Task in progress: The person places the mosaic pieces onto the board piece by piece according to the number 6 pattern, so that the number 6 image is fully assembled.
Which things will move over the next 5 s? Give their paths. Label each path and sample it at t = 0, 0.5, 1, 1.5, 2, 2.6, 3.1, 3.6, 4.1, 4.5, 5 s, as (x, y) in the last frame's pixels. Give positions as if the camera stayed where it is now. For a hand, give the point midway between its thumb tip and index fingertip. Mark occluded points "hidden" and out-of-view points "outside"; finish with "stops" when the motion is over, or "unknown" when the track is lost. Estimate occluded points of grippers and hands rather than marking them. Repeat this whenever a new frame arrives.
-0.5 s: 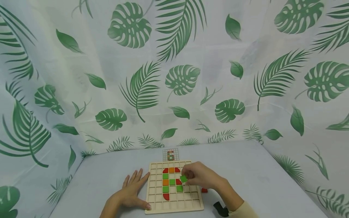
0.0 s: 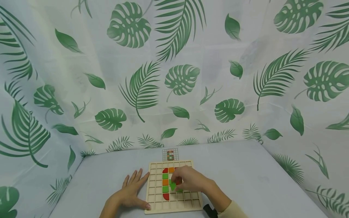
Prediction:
green square mosaic tile: (173, 186) (173, 194) stops
red quarter-circle mosaic tile: (204, 190) (204, 190) (204, 190) (204, 190) (204, 190) (204, 190) (204, 190) (204, 190) (204, 189) (205, 189) (198, 173)
right hand: (179, 187) (178, 195) (178, 198) (178, 198) (179, 198) (184, 187) (195, 177) (202, 178) (209, 188) (211, 190) (199, 177)

